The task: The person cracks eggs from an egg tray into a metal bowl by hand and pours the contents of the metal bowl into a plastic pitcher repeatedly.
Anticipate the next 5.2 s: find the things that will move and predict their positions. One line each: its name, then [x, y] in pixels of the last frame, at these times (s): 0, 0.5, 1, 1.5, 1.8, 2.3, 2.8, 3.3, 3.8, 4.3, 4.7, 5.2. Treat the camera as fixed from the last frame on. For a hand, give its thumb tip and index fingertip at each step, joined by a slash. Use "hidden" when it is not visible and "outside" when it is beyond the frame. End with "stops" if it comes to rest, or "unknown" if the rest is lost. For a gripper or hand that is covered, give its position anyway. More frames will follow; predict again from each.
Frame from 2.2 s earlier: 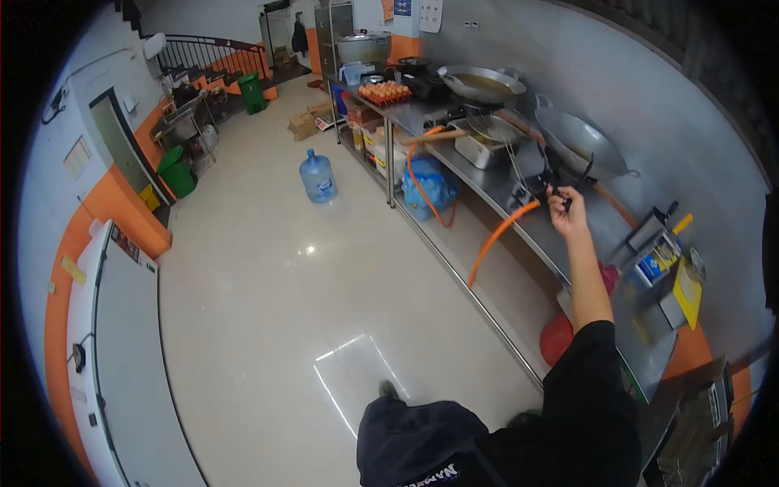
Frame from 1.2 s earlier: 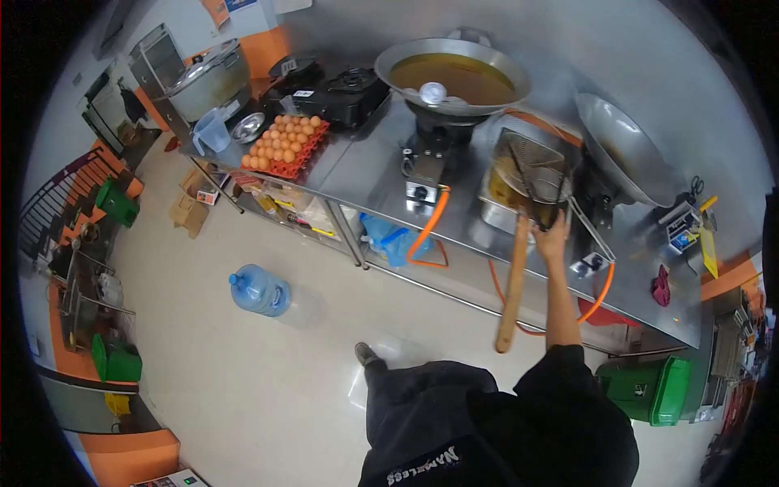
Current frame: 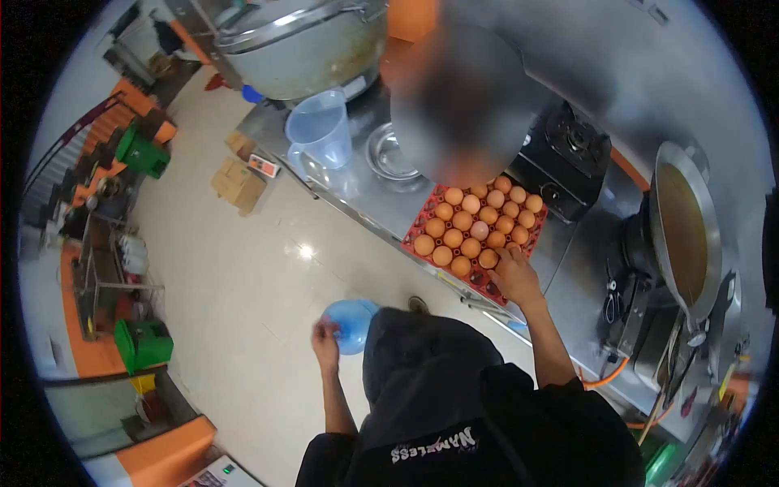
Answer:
small stainless steel bowl: [393, 152] [393, 152] [393, 152] [400, 151] [424, 170] [475, 207] [489, 196] [490, 198] [492, 195] [477, 188] [479, 191] [480, 194]
clear plastic pitcher: [319, 131] [319, 131] [319, 131] [325, 130] [351, 128] [400, 146] [414, 139] stops
brown egg: hidden [488, 255] [505, 221] [407, 195] [438, 222] [492, 267] [510, 260] [544, 235] [545, 226] [567, 229] [544, 201] [483, 190]
left hand: [329, 322]/[330, 317] [374, 166]/[367, 166] [297, 133]/[289, 122] [304, 141]/[298, 132] [329, 138]/[323, 125] [374, 156]/[369, 141] [461, 209]/[454, 186] [471, 210]/[467, 195] [472, 209]/[465, 193] [466, 207]/[456, 190] [466, 209]/[457, 191] [469, 213]/[451, 194]
right hand: [493, 275]/[501, 250] [483, 265]/[496, 248] [498, 219]/[508, 212] [410, 172]/[408, 183] [438, 197]/[433, 207] [491, 242]/[485, 249] [507, 234]/[500, 241] [531, 221]/[541, 222] [540, 213]/[545, 214] [545, 212]/[551, 213] [525, 192]/[535, 190] [470, 192]/[486, 179]

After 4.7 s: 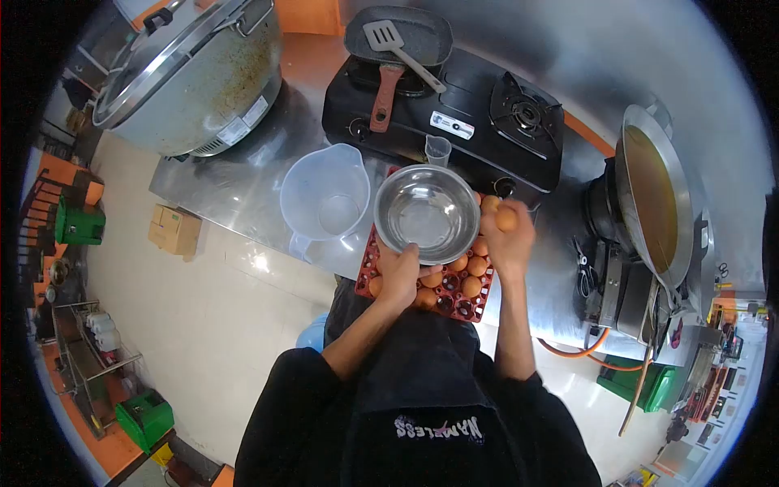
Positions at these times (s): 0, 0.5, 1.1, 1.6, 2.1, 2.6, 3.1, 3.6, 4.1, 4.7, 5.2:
small stainless steel bowl: [426, 215] [426, 220] [432, 223] [433, 221] [336, 181] [300, 170] [310, 175] [292, 166] [429, 199] [450, 204] [442, 203]
brown egg: [506, 219] [430, 213] [458, 183] [467, 190] [484, 262] [454, 281] stops
brown egg: [471, 286] [471, 286] [471, 286] [471, 286] [471, 286] [472, 286] [472, 285] [495, 275] [514, 259] [541, 236] [509, 215]
left hand: [415, 245]/[399, 221] [420, 249]/[394, 226] [422, 249]/[402, 225] [412, 246]/[398, 216] [305, 218]/[301, 198] [266, 204]/[252, 151] [264, 214]/[261, 156] [280, 214]/[271, 193] [324, 342]/[297, 277] [426, 240]/[417, 219] [427, 233]/[408, 210]
right hand: [483, 213]/[493, 207] [416, 222]/[431, 198] [432, 197]/[455, 170] [441, 195]/[459, 178] [469, 270]/[483, 247] [451, 294]/[465, 269] [465, 294]/[475, 272] [497, 273]/[495, 262] [515, 264]/[504, 256] [529, 216]/[533, 218] [505, 202]/[511, 203]

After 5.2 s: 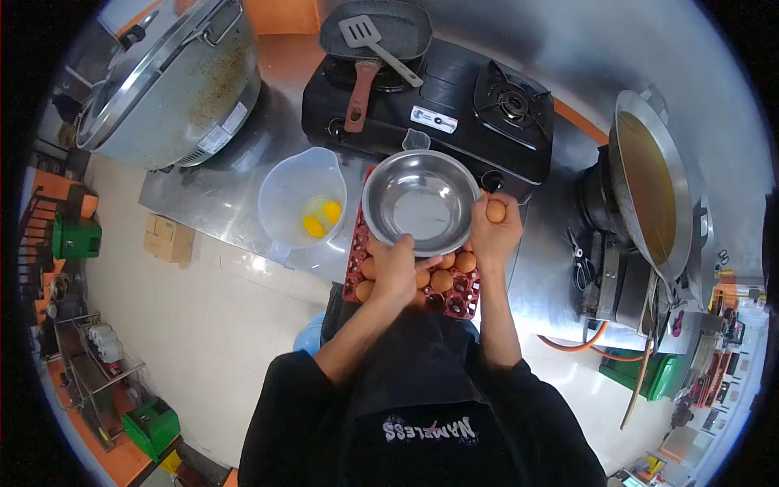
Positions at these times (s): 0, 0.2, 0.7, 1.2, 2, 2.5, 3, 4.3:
brown egg: [495, 212] [513, 202] [423, 215] [417, 214] [424, 195] [461, 152] [445, 185] [465, 282]
left hand: [408, 235]/[389, 211] [403, 238]/[386, 217] [412, 243]/[398, 225] [413, 243]/[406, 224] [414, 242]/[405, 223] [413, 241]/[401, 222] [414, 244]/[397, 222] [381, 244]/[375, 216]
right hand: [489, 199]/[497, 199] [488, 194]/[496, 187] [416, 224]/[427, 207] [408, 216]/[420, 206] [410, 195]/[428, 187] [432, 152]/[459, 142] [429, 186]/[445, 181] [448, 293]/[465, 268]

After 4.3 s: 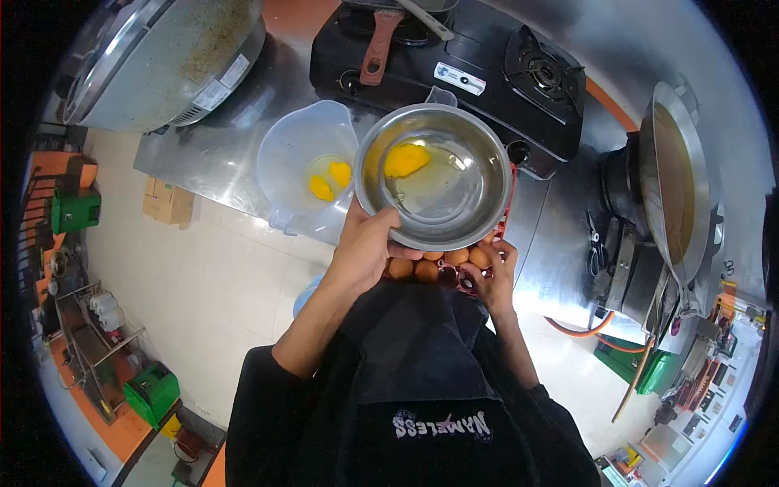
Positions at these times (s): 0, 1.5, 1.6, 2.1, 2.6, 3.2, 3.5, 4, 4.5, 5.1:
left hand: [398, 215]/[392, 182] [419, 223]/[396, 179] [419, 224]/[395, 180] [417, 222]/[399, 182] [414, 218]/[398, 179] [416, 218]/[395, 178] [416, 217]/[395, 177] [415, 221]/[395, 176] [408, 218]/[392, 178] [410, 212]/[394, 178]
right hand: [462, 268]/[483, 243] [481, 212]/[462, 191] [483, 214]/[461, 195] [484, 218]/[466, 198] [480, 218]/[460, 198] [483, 217]/[465, 198] [492, 222]/[476, 206] [503, 235]/[500, 223] [522, 243]/[510, 230] [493, 271]/[494, 250]

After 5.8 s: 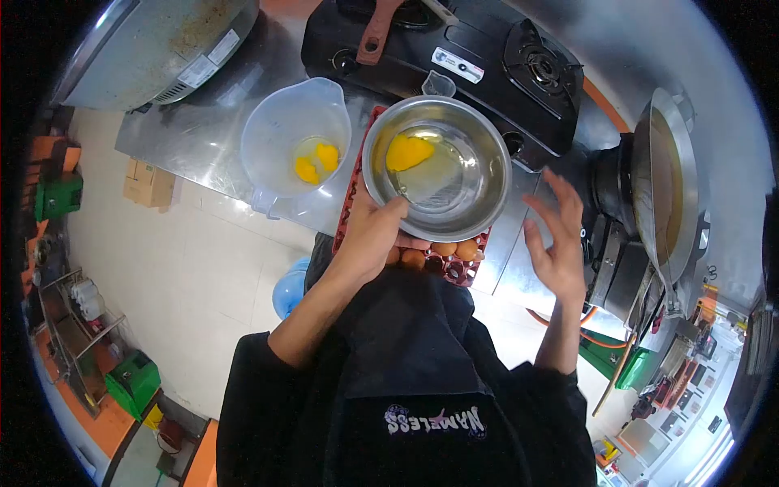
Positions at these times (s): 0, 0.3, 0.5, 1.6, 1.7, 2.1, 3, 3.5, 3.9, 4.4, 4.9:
small stainless steel bowl: [437, 168] [438, 168] [438, 169] [441, 172] [441, 172] [444, 173] [438, 169] [439, 173] [441, 172] [441, 172] [448, 184]
left hand: [405, 202]/[388, 164] [408, 199]/[389, 159] [410, 203]/[390, 158] [412, 204]/[393, 163] [412, 204]/[393, 162] [415, 204]/[397, 165] [409, 203]/[393, 163] [408, 204]/[392, 169] [410, 205]/[394, 168] [411, 204]/[393, 168] [417, 213]/[408, 182]
right hand: [521, 231]/[515, 210] [485, 203]/[469, 181] [484, 205]/[467, 183] [522, 250]/[514, 237] [522, 251]/[514, 234] [495, 247]/[490, 226] [473, 269]/[475, 244] [476, 268]/[476, 243] [472, 267]/[476, 241] [475, 283]/[473, 263] [501, 216]/[486, 195]

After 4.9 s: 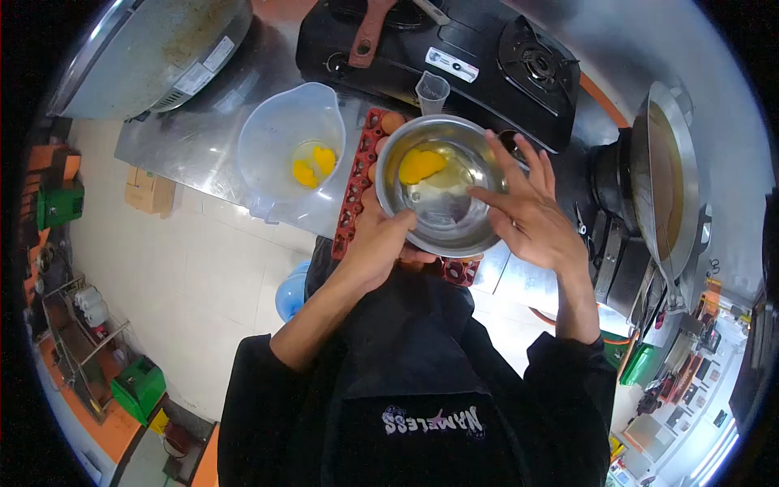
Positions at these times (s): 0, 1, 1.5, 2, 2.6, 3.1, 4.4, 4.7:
small stainless steel bowl: [443, 185] [441, 184] [446, 183] [417, 159] [374, 142] [255, 122] [232, 128] [242, 107]
left hand: [413, 215]/[404, 184] [417, 212]/[399, 175] [415, 213]/[399, 173] [385, 195]/[372, 162] [332, 187]/[325, 153] [210, 170]/[215, 146] [185, 181]/[185, 152] [195, 154]/[192, 110]
right hand: [497, 215]/[481, 195] [481, 222]/[468, 214] [504, 247]/[494, 242] [466, 272]/[461, 251] [464, 272]/[458, 252] [472, 247]/[471, 227] [482, 207]/[491, 184] [479, 213]/[492, 191]

